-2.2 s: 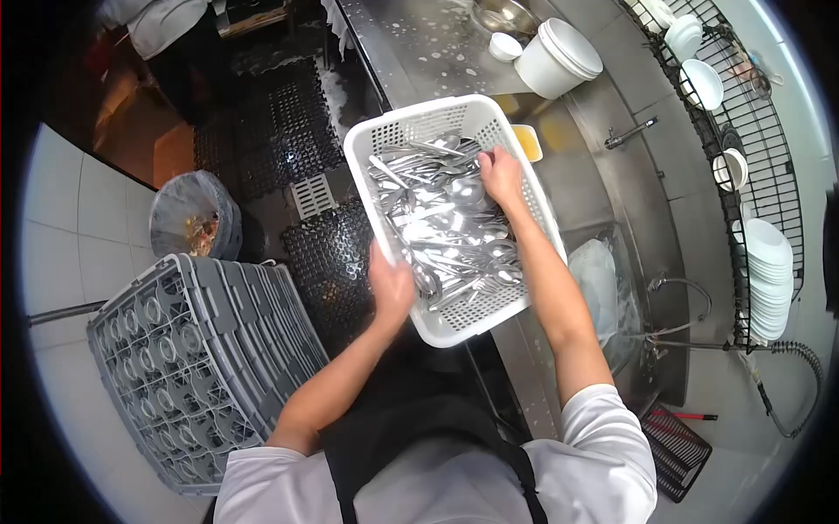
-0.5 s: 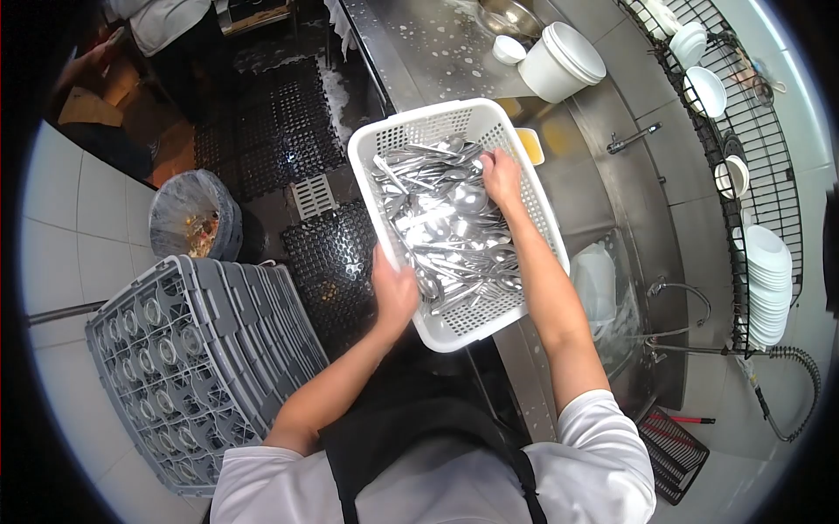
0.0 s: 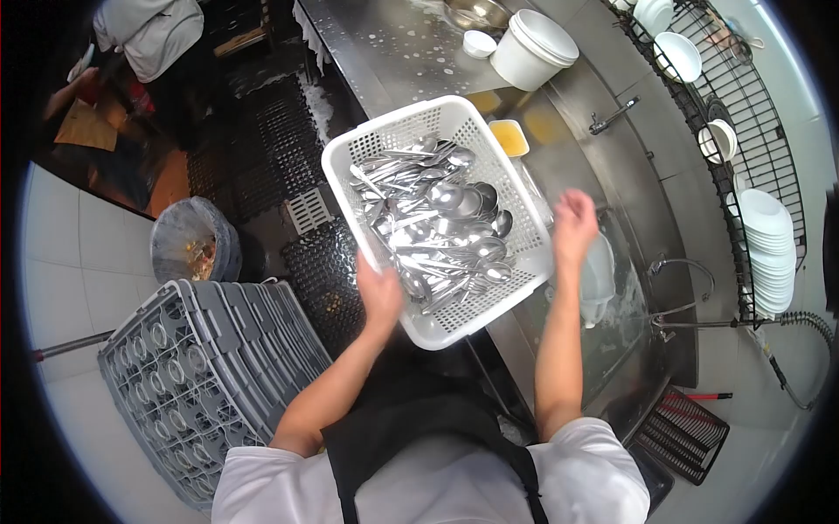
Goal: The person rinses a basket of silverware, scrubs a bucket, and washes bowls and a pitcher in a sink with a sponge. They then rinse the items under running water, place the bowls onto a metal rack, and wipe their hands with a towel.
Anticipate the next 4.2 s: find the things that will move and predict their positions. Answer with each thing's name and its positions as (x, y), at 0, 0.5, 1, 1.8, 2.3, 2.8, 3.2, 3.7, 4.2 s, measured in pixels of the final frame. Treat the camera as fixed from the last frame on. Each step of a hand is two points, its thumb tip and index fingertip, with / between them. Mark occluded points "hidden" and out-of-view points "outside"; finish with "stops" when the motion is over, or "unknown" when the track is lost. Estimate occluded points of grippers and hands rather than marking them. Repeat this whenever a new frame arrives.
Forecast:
white plastic basket of silverware: (438, 220) (443, 215) (433, 214) (451, 188) (457, 209) (454, 209) (452, 209) (441, 200) (464, 231)
metal spoon: hidden hidden hidden (558, 261) (503, 399) (503, 399) (503, 399) hidden hidden
left hand: (387, 269)/(378, 238) (386, 261)/(378, 231) (385, 258)/(377, 230) (385, 212)/(383, 193) (394, 234)/(392, 212) (399, 237)/(393, 212) (399, 241)/(393, 213) (389, 229)/(382, 210) (410, 244)/(408, 218)
right hand: (565, 207)/(571, 194) (588, 230)/(579, 228) (459, 149)/(467, 152) (591, 264)/(590, 255) (511, 323)/(522, 307) (530, 324)/(532, 320) (548, 331)/(546, 330) (538, 388)/(545, 381) (587, 343)/(591, 339)

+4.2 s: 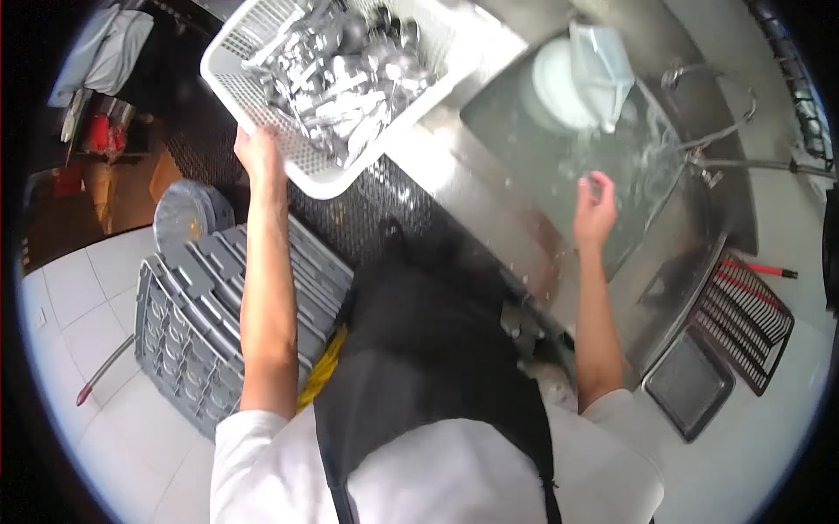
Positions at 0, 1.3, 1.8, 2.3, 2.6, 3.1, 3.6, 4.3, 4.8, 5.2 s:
white plastic basket of silverware: (338, 79) (344, 51) (340, 43) (340, 57) (359, 64) (384, 99) (422, 146) (514, 227) (676, 300) (685, 288)
translucent cut plastic jug: (602, 72) (585, 117) (514, 30) (614, 171) (642, 160) (629, 170) stops
rectangular metal tray: (688, 383) (688, 383) (688, 383) (688, 383) (688, 383) (687, 388) (672, 353) (643, 301) stops
left hand: (272, 120)/(265, 96) (270, 116)/(266, 98) (268, 102)/(266, 88) (283, 124)/(283, 119) (298, 137)/(293, 122) (326, 184)/(319, 153) (340, 212)/(345, 172) (434, 274)/(448, 223) (685, 312)/(695, 282) (706, 266)/(710, 248)
right hand: (584, 181)/(593, 176) (610, 156)/(611, 155) (581, 70)/(606, 81) (615, 218)/(627, 226) (642, 259)/(643, 253) (667, 420)/(660, 426) (673, 420)/(675, 416) (600, 291)/(601, 274) (696, 382)/(701, 372) (702, 351)/(702, 348)

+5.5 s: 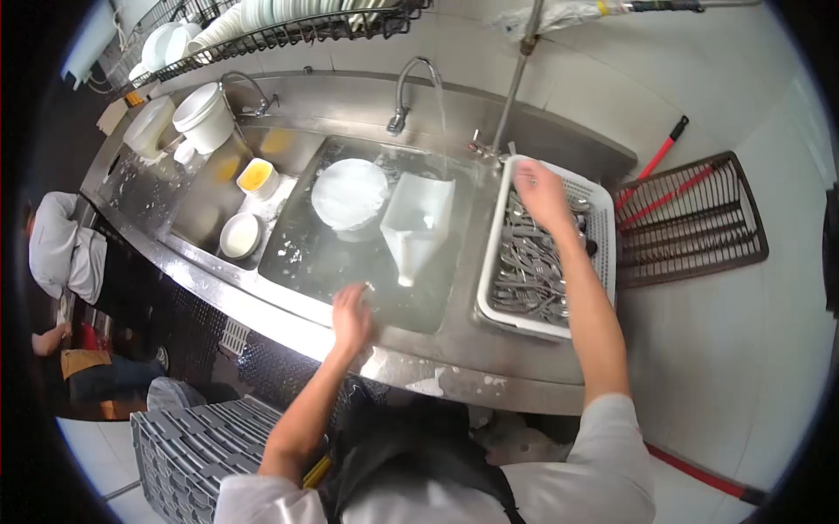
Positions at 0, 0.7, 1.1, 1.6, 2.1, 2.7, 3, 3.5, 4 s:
metal spoon: hidden hidden hidden hidden hidden (333, 344) (338, 337) (303, 349) (174, 295)
plastic-wrapped spray nozzle on hose: (570, 16) (570, 16) (620, 30) (638, 225) (651, 221) (499, 271) (543, 252) (603, 223) (647, 201)
left hand: (367, 304)/(366, 287) (332, 324)/(330, 313) (330, 329)/(327, 319) (334, 334)/(331, 323) (253, 365)/(255, 356) (332, 381)/(332, 380) (353, 337)/(351, 336) (320, 348)/(322, 350) (174, 276)/(181, 274)
right hand: (522, 178)/(524, 167) (558, 46)/(555, 46) (647, 16)/(648, 19) (629, 224)/(639, 229) (581, 268)/(604, 274) (307, 302)/(322, 285) (331, 294)/(344, 283) (333, 296)/(342, 291) (252, 299)/(256, 290)

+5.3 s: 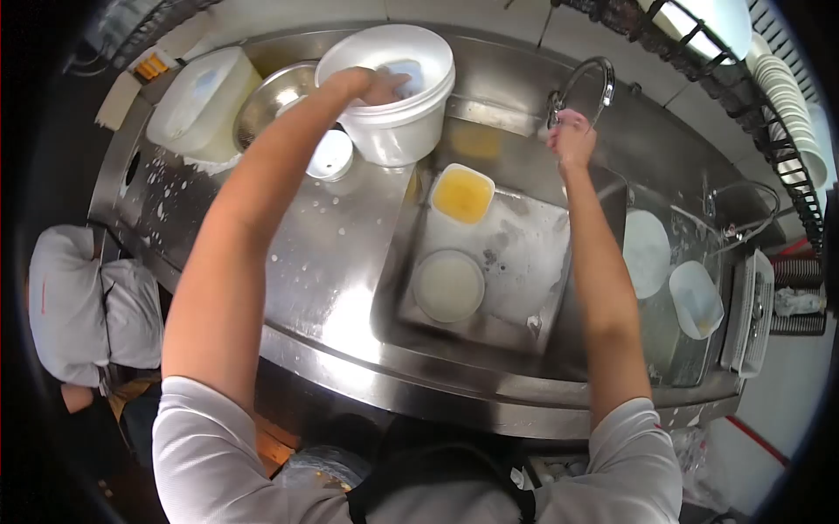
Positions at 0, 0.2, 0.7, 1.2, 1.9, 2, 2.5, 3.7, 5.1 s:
blue and green sponge: (404, 79) (398, 76) (386, 70) (392, 62) (394, 75) (404, 40) (535, 229) (655, 370) (379, 85)
large round white bowl: (448, 286) (448, 286) (470, 300) (529, 264) (528, 254) (561, 257) (543, 277) (635, 315) hidden
left hand: (396, 107)/(404, 82) (387, 116)/(392, 100) (404, 116)/(406, 111) (417, 111)/(419, 111) (398, 91)/(396, 72) (422, 52)/(412, 35) (539, 250)/(547, 231) (662, 355)/(665, 359) (379, 91)/(377, 74)
right hand: (563, 115)/(559, 122) (537, 203)/(527, 203) (499, 297)/(501, 292) (531, 286)/(529, 280) (555, 269)/(568, 255) (573, 273)/(591, 257) (572, 292)/(577, 287) (643, 332)/(643, 329) (333, 166)/(345, 174)

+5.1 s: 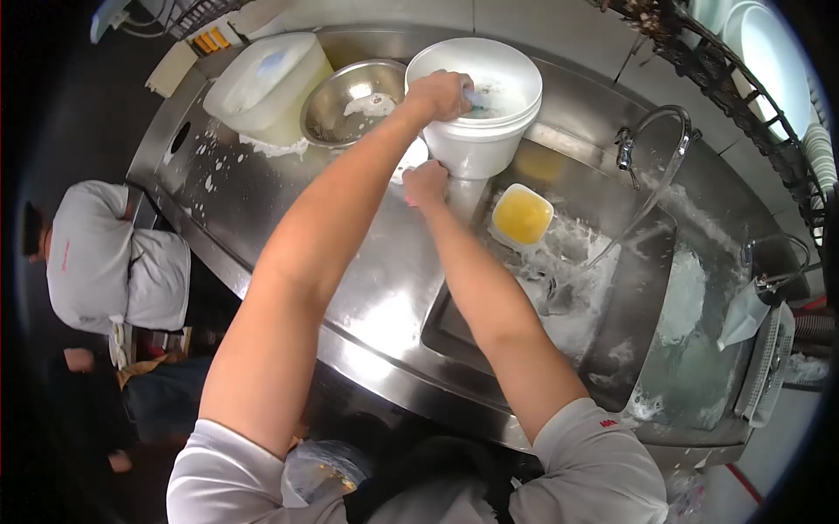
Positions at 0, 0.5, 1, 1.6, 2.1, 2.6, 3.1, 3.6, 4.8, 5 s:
blue and green sponge: (468, 97) (497, 90) (574, 265) (649, 315) (549, 271) (487, 76) hidden hidden (588, 215) (574, 261)
small round white bowl: (410, 160) (587, 250) (589, 263) (678, 303) (669, 363) (772, 270) (760, 38) hidden hidden hidden
square white dish: (522, 215) (522, 215) (522, 215) (522, 215) (522, 215) (522, 215) (522, 215) (522, 215) (572, 253) (577, 260)
left hand: (468, 103)/(465, 85) (501, 101)/(501, 89) (578, 277)/(582, 275) (663, 298)/(672, 309) (556, 253)/(559, 247) (498, 76)/(469, 55) (489, 119)/(483, 114) (484, 126)/(481, 119) (576, 223)/(592, 201) (571, 272)/(580, 253)
right hand: (406, 169)/(417, 179) (589, 263)/(591, 256) (599, 271)/(597, 265) (674, 314)/(666, 309) (673, 370)/(670, 363) (772, 307)/(805, 278) unknown

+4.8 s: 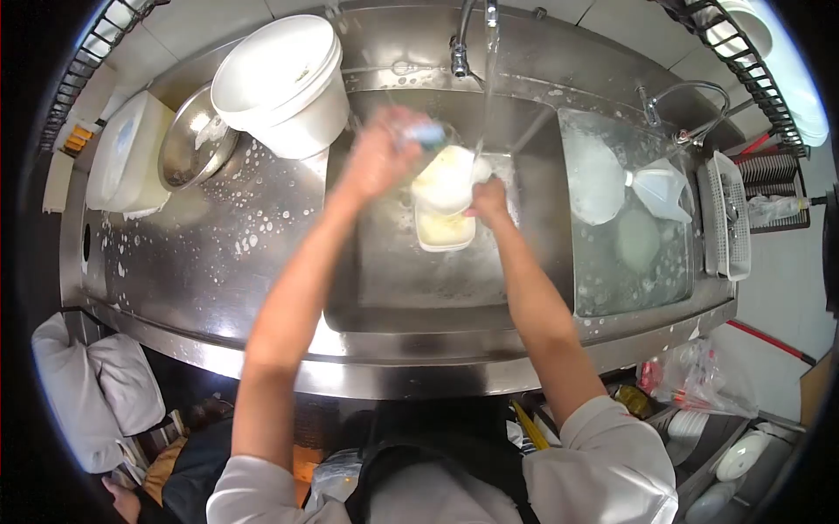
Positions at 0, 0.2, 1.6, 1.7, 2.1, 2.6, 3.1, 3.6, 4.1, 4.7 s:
blue and green sponge: (422, 135) (449, 187) hidden hidden (319, 132) (423, 219) (453, 210) (392, 215) (217, 172) (258, 52)
square white dish: (450, 179) (457, 184) (238, 216) stops
square white dish: (446, 229) (446, 229) (442, 217) (442, 218) (444, 215) (454, 212) (473, 215) (438, 216) (237, 220) (254, 201)
square white dish: hidden hidden hidden hidden hidden hidden hidden hidden (416, 239) (443, 211)
left hand: (412, 149)/(420, 120) (450, 199)/(453, 176) (286, 103)/(285, 91) (306, 105)/(305, 97) (308, 112)/(310, 93) (423, 220)/(422, 206) (463, 231)/(459, 209) (396, 201)/(412, 194) (197, 165)/(209, 152) (283, 45)/(266, 37)
right hand: (479, 188)/(479, 182) (478, 199)/(478, 190) (457, 206)/(477, 196) (455, 216)/(469, 213) (473, 213)/(473, 210) (469, 195)/(476, 185) (475, 229)/(473, 225) (457, 228)/(453, 220) (265, 204)/(273, 200) (464, 190)/(468, 193)

